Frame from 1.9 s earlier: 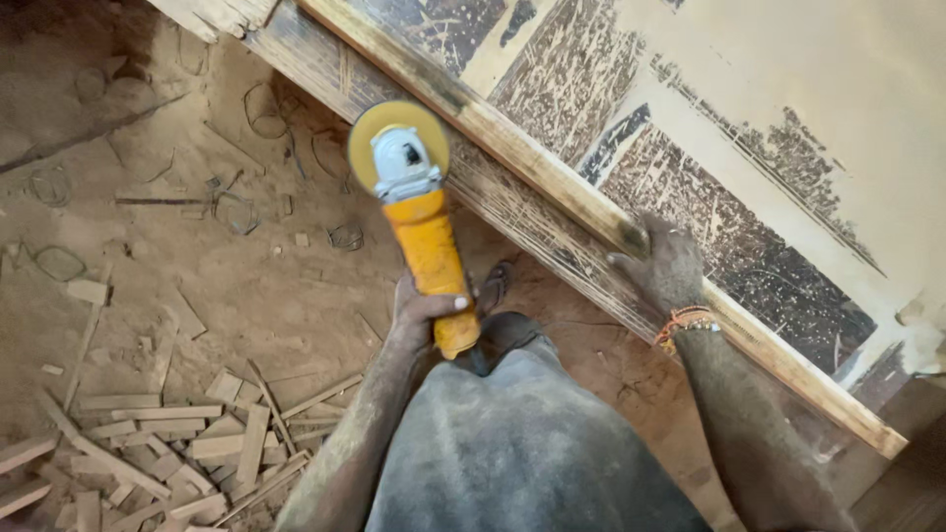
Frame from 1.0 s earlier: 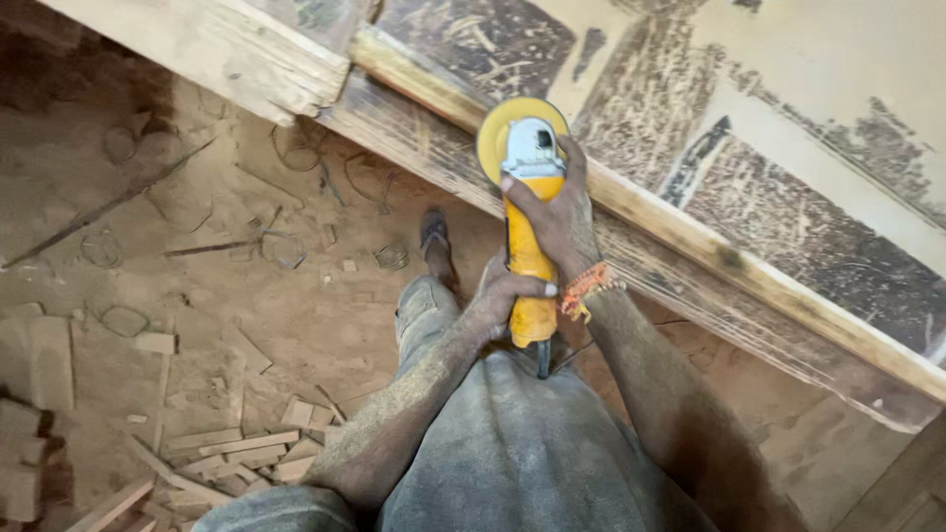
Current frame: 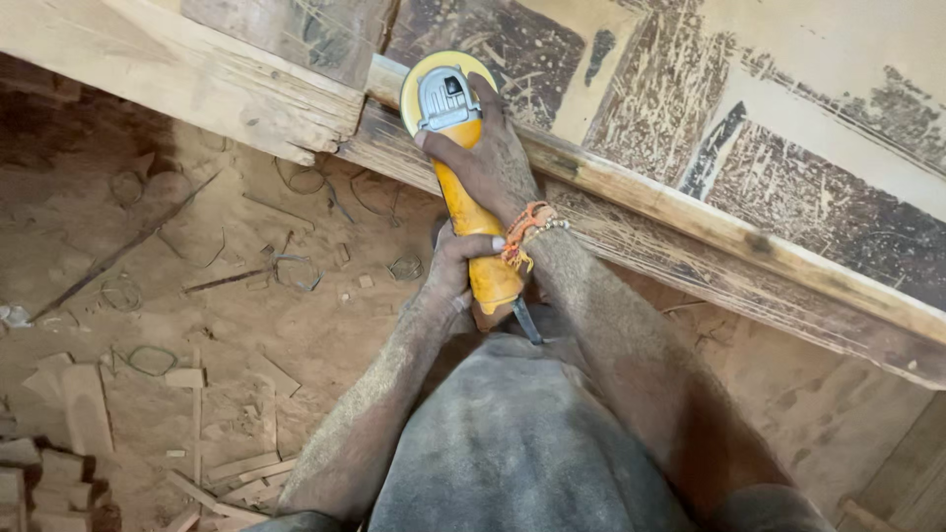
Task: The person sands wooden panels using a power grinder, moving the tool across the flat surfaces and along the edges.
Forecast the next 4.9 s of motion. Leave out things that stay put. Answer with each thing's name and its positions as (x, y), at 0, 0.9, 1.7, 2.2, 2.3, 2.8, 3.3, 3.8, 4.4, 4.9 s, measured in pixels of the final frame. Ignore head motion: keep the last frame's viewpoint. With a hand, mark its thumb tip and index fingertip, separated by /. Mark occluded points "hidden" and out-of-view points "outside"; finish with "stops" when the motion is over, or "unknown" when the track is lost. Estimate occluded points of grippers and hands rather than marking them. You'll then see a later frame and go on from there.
yellow angle grinder: (470, 180) (606, 226) (736, 283) (678, 249) (657, 244) (522, 208) (435, 186) (534, 229) (694, 307) (722, 324)
left hand: (497, 243)/(507, 211) (610, 294)/(613, 274) (728, 337)/(720, 328) (671, 308)/(667, 289) (655, 304)/(652, 280) (547, 267)/(551, 245) (469, 240)/(475, 217) (547, 292)/(554, 269) (682, 358)/(679, 352) (713, 371)/(706, 362)
right hand: (422, 142)/(478, 76) (592, 188)/(648, 148) (752, 248)/(790, 230) (676, 211)/(732, 178) (649, 206)/(702, 170) (488, 175)/(530, 112) (382, 164)/(435, 90) (504, 198)/(558, 151) (701, 271)/(744, 254) (743, 285)/(769, 274)

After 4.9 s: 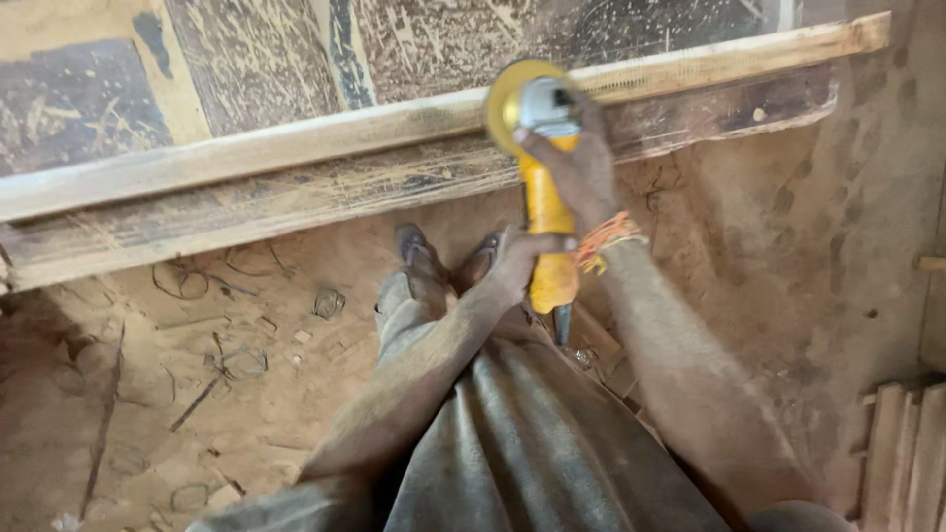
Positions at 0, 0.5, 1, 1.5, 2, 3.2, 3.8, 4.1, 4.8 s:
yellow angle grinder: (547, 185) (406, 205) (536, 188) (663, 179) (728, 162) (745, 167) (751, 160) (691, 173) (470, 219)
left hand: (568, 243)/(570, 231) (447, 261)/(460, 241) (564, 250)/(570, 227) (681, 246)/(679, 223) (743, 226)/(740, 205) (752, 238)/(743, 220) (756, 232)/(756, 216) (707, 245)/(703, 233) (521, 265)/(517, 236)
right hand: (520, 134)/(567, 85) (345, 186)/(391, 103) (498, 152)/(551, 85) (637, 142)/(684, 81) (714, 118)/(767, 56) (754, 110)/(808, 72) (759, 105)/(826, 70) (681, 130)/(731, 73) (418, 211)/(442, 124)

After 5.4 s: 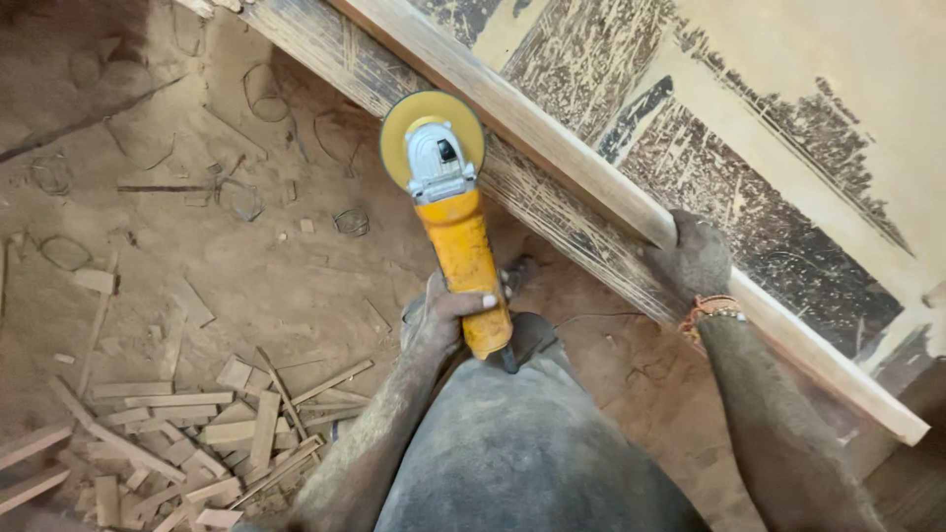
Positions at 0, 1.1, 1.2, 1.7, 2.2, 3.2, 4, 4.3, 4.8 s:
yellow angle grinder: (452, 225) (432, 153) (448, 137) (462, 145) (326, 49) (411, 133) (561, 237) (628, 287) (620, 280)
long wooden plank: (591, 174) (562, 142) (559, 141) (568, 159) stops
left hand: (487, 300)/(496, 275) (464, 225)/(469, 196) (474, 210)/(488, 191) (473, 204)/(486, 184) (346, 118)/(371, 101) (416, 206)/(436, 195) (548, 300)/(561, 287) (611, 344)/(615, 336) (604, 342)/(608, 331)
right hand: (637, 256)/(670, 217) (578, 203)/(618, 142) (543, 190)/(593, 135) (432, 101)/(493, 72) outside (372, 74)/(446, 48) (561, 194)/(621, 186) (638, 249)/(692, 246) (628, 248)/(672, 235)

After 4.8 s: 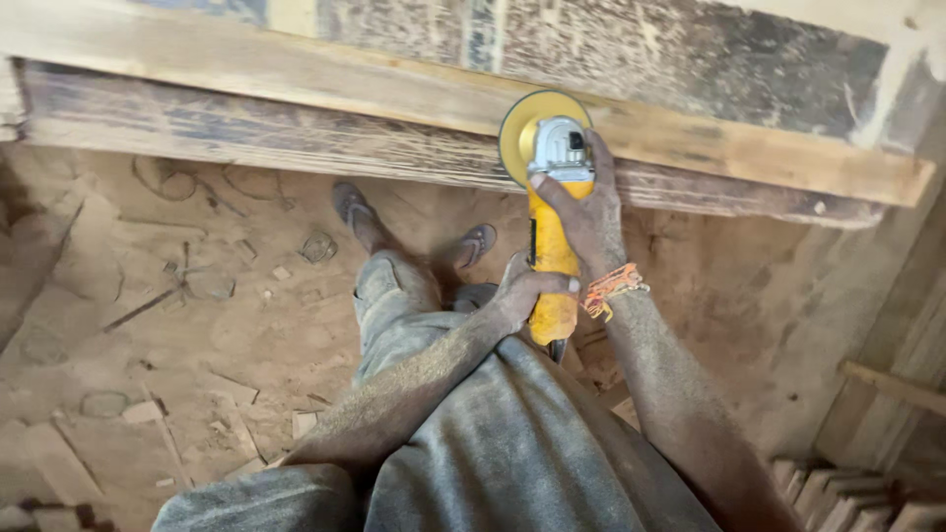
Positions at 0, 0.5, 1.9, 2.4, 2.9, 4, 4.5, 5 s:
yellow angle grinder: (554, 214) (356, 220) (327, 250) (304, 220) (299, 215) (303, 178) (147, 188) (255, 184)
long wooden plank: (451, 99) (451, 99) (416, 177) (481, 128) (474, 88) (469, 141) stops
left hand: (572, 284)/(574, 267) (405, 276)/(410, 250) (363, 330)/(375, 292) (367, 285)/(375, 253) (365, 281)/(372, 248) (346, 247)/(358, 219) (207, 237)/(223, 208) (309, 250)/(312, 214)
right hand: (540, 184)/(584, 135) (299, 203)/(343, 123) (357, 260)/(422, 171) (587, 206)/(595, 152) (572, 142)/(566, 79) (255, 133)/(254, 68) (56, 149)/(21, 73) (192, 138)/(186, 70)

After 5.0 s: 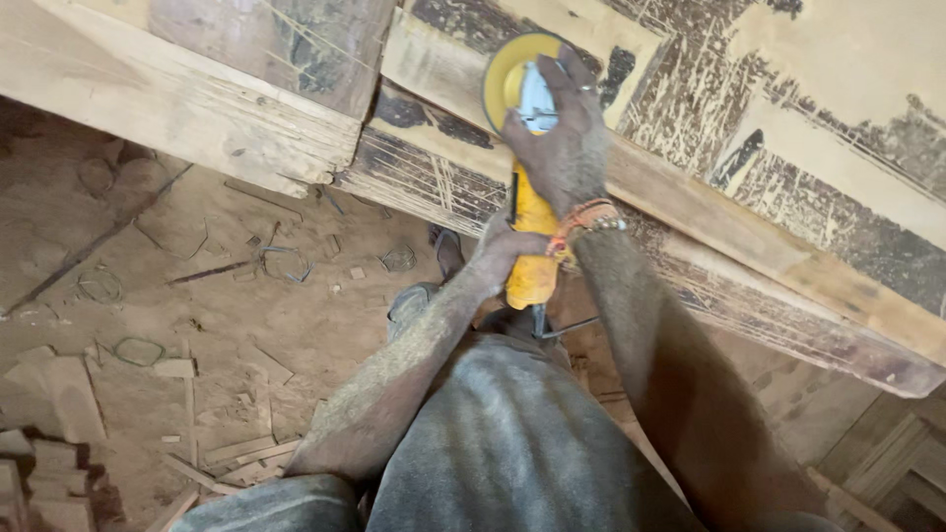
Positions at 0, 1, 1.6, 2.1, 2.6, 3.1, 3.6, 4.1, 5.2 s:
yellow angle grinder: (535, 173) (428, 108) (576, 172) (642, 224) (707, 267) (759, 309) (728, 297) (622, 214) (764, 338)
left hand: (549, 246)/(552, 212) (449, 179)/(454, 143) (574, 246)/(578, 225) (625, 284)/(630, 268) (680, 320)/(682, 307) (740, 358)/(739, 343) (696, 346)/(700, 329) (605, 276)/(610, 253) (729, 377)/(730, 366)
right hand: (511, 117)/(544, 59) (365, 54)/outside (564, 119)/(605, 66) (655, 176)/(699, 142) (728, 225)/(772, 200) (780, 272)/(819, 255) (751, 262)/(797, 243) (607, 164)/(659, 124) (791, 303)/(833, 289)

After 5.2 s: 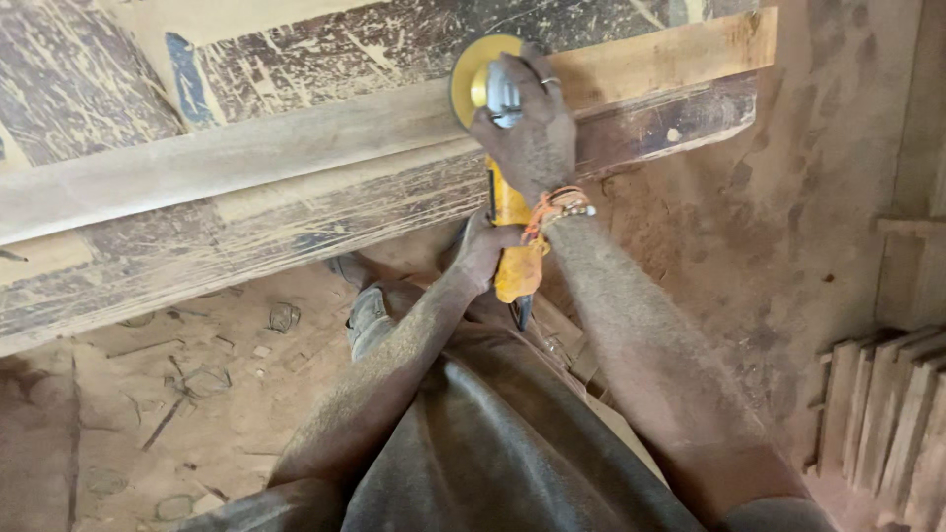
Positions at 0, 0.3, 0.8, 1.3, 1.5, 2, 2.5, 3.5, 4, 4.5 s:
yellow angle grinder: (510, 170) (548, 163) (411, 191) (412, 186) (456, 184) (517, 167) (578, 162) (646, 149) (599, 156) (601, 156)
left hand: (526, 235)/(532, 218) (565, 227)/(567, 213) (440, 260)/(453, 238) (444, 251)/(449, 228) (481, 252)/(487, 224) (533, 233)/(540, 216) (585, 228)/(589, 211) (645, 215)/(648, 205) (600, 224)/(603, 211) (604, 225)/(608, 210)
right hand: (481, 115)/(504, 61) (531, 104)/(557, 48) (368, 153)/(383, 92) (368, 146)/(374, 82) (420, 138)/(429, 76) (488, 119)/(506, 59) (559, 106)/(589, 49) (640, 84)/(681, 30) (582, 99)/(618, 43) (586, 98)/(620, 42)

